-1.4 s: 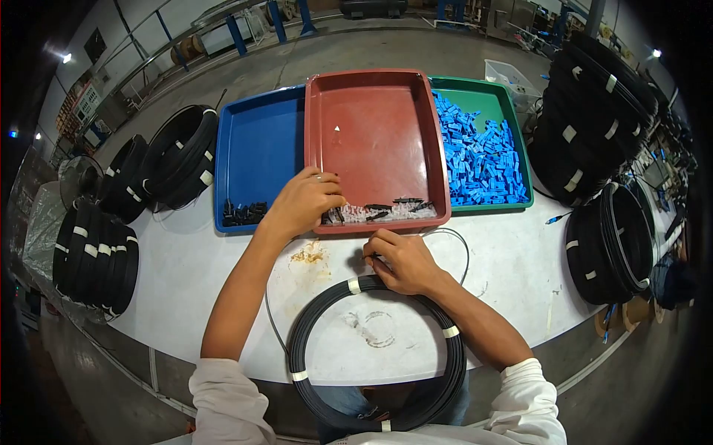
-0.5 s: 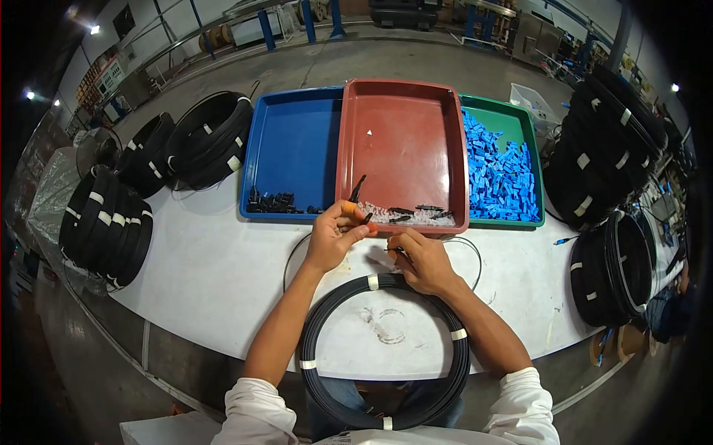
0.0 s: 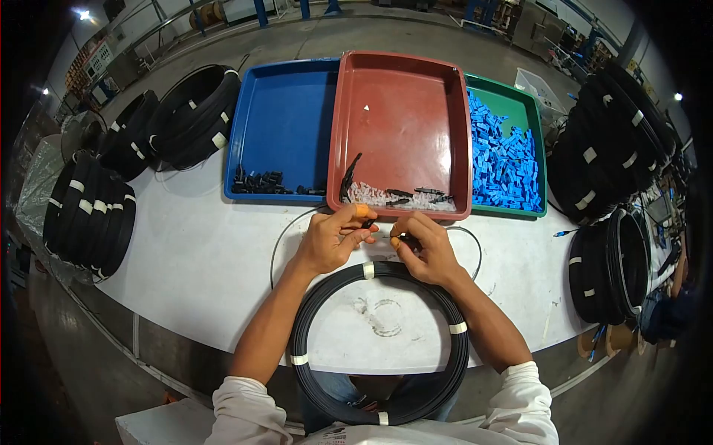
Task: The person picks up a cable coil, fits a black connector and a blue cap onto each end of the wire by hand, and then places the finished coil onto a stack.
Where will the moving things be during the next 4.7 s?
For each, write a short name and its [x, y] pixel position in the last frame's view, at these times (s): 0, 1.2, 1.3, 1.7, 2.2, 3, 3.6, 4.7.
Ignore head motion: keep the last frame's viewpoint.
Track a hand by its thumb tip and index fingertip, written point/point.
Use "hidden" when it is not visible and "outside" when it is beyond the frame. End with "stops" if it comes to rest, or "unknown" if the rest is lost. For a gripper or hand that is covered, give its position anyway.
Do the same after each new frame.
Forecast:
black connector: [368, 224] [377, 240] [378, 241] [381, 241] [380, 241] [378, 241] [377, 242] [360, 234]
left hand: [366, 231]/[370, 217] [363, 240]/[369, 231] [365, 241]/[372, 232] [374, 244]/[373, 234] [371, 238]/[369, 238] [363, 233]/[367, 236] [366, 236]/[370, 239] [373, 240]/[344, 196]
right hand: [396, 242]/[397, 235] [396, 250]/[390, 239] [394, 250]/[390, 239] [393, 248]/[390, 243] [388, 246]/[388, 246] [382, 245]/[386, 247] [385, 248]/[389, 247] [389, 235]/[387, 231]

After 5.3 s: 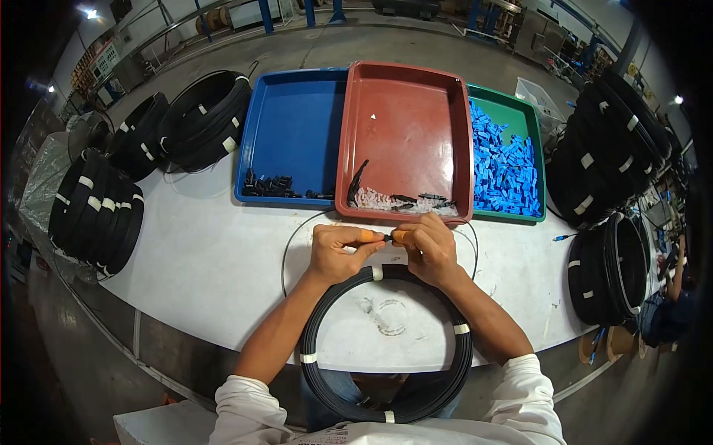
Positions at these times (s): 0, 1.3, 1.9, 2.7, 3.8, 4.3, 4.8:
left hand: [380, 243]/[378, 236] [368, 241]/[372, 238] [367, 241]/[373, 238] [363, 227]/[364, 212] [375, 193]/[384, 191] [379, 194]/[383, 191] [361, 207]/[361, 207]
right hand: [406, 242]/[399, 236] [398, 243]/[396, 237] [395, 244]/[391, 236] [404, 244]/[381, 231] [397, 246]/[390, 230] [401, 249]/[390, 230] [401, 240]/[395, 226]

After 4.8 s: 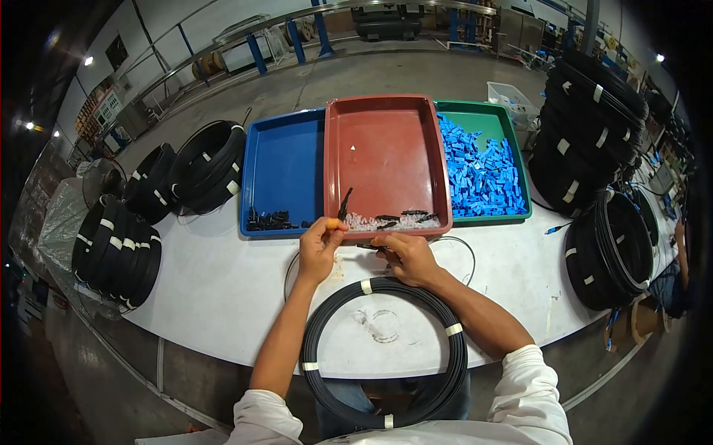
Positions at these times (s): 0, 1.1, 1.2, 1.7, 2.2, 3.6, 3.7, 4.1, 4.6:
black cable coil with white tape: [384, 353] [378, 347] [378, 347] [379, 347] [379, 347] [398, 340] [398, 339] [395, 339] [395, 346]
black connector: [369, 247] [365, 245] [365, 245] [366, 246] [366, 246] [387, 256] [384, 256] [371, 258] [356, 260]
small translucent white cap: [344, 229] [356, 243] [356, 244] [358, 245] [359, 246] hidden hidden hidden [348, 261]
left hand: [343, 229]/[344, 230] [352, 245]/[353, 239] [352, 245]/[354, 240] [354, 247]/[354, 240] [353, 249]/[355, 238] [479, 186]/[484, 181] [479, 183]/[483, 176] [476, 179]/[477, 176] [475, 186]/[475, 177]
right hand: [385, 254]/[376, 243] [382, 252]/[376, 241] [382, 252]/[376, 242] [382, 255]/[375, 244] [383, 255]/[375, 245] [377, 262]/[374, 252] [377, 260]/[371, 242] [377, 261]/[371, 242] [375, 266]/[372, 247]

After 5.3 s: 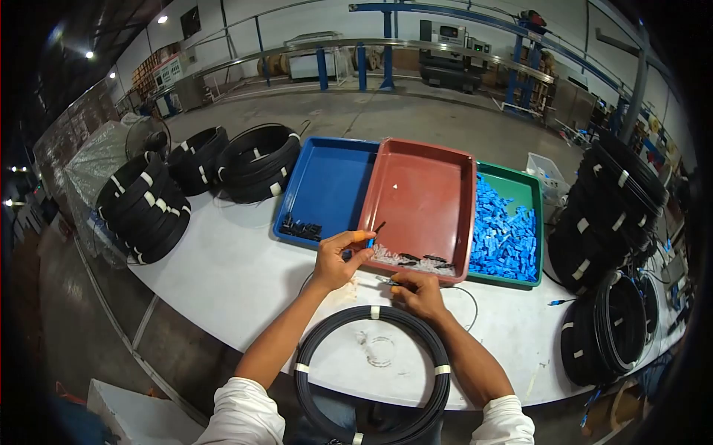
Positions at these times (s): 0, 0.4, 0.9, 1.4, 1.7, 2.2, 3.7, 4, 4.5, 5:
black connector: [393, 283] [389, 274] [391, 279] [381, 279] [379, 282] [384, 283] [384, 284] [384, 280] [407, 275] [411, 307]
blue connector cap: [371, 243] [358, 259] [366, 271] [370, 275] [371, 278] [370, 276] [373, 281] [373, 279] [395, 273] [395, 306]
left hand: [374, 252]/[372, 234] [365, 268]/[358, 252] [369, 276]/[367, 266] [376, 282]/[373, 273] [376, 286]/[374, 276] [375, 285]/[372, 274] [375, 286]/[375, 273] [370, 286]/[373, 271] [392, 276]/[394, 264] [394, 302]/[396, 277]
right hand: [394, 290]/[393, 279] [397, 285]/[399, 273] [399, 289]/[393, 275] [401, 296]/[384, 279] [399, 299]/[382, 281] [398, 297]/[388, 280] [393, 288]/[390, 281] [397, 284]/[394, 278] [415, 276]/[419, 275] [424, 312]/[425, 316]

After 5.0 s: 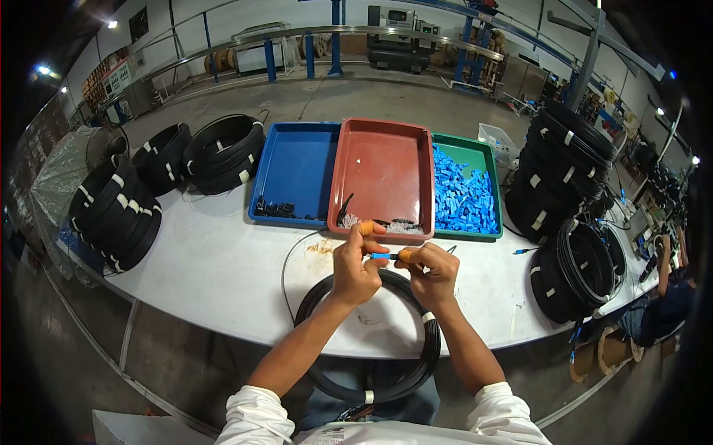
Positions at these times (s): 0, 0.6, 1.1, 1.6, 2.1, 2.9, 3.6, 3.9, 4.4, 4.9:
black cable coil with white tape: [368, 336] [359, 351] [359, 344] [363, 336] [367, 330] stops
black connector: [394, 256] [370, 328] [368, 314] [372, 276] [376, 251] [381, 254] stops
blue connector cap: [381, 256] [358, 329] [361, 297] [363, 271] [364, 250] [375, 253] [367, 252] stops
left hand: [379, 254]/[378, 229] [364, 328]/[362, 322] [345, 306]/[357, 307] [358, 274]/[362, 271] [368, 257]/[368, 246] [368, 258]/[368, 253] [365, 256]/[372, 254] [367, 256]/[367, 248] stops
right hand: [406, 259]/[409, 260] [380, 327]/[380, 327] [372, 314]/[370, 309] [373, 284]/[377, 273] [381, 256]/[381, 247] [384, 255]/[383, 251] [379, 257]/[380, 251] stops

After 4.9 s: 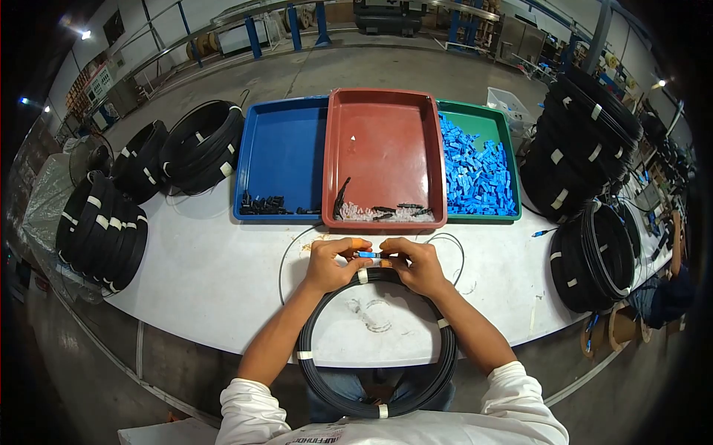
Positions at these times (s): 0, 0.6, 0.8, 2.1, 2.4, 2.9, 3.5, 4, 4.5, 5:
left hand: [367, 261]/[367, 245] [371, 262]/[371, 250] [373, 262]/[371, 251] [369, 263]/[371, 259] [372, 261]/[374, 257] [372, 262]/[374, 254] [369, 261]/[372, 257] [365, 264]/[369, 261] [359, 261]/[363, 261] [365, 269]/[366, 273]
right hand: [387, 260]/[384, 247] [388, 261]/[387, 252] [391, 259]/[386, 251] [386, 266]/[384, 257] [391, 257]/[388, 257] [393, 259]/[389, 256] [395, 261]/[390, 259] [392, 260]/[387, 258] [385, 262]/[386, 257] [384, 265]/[388, 264]

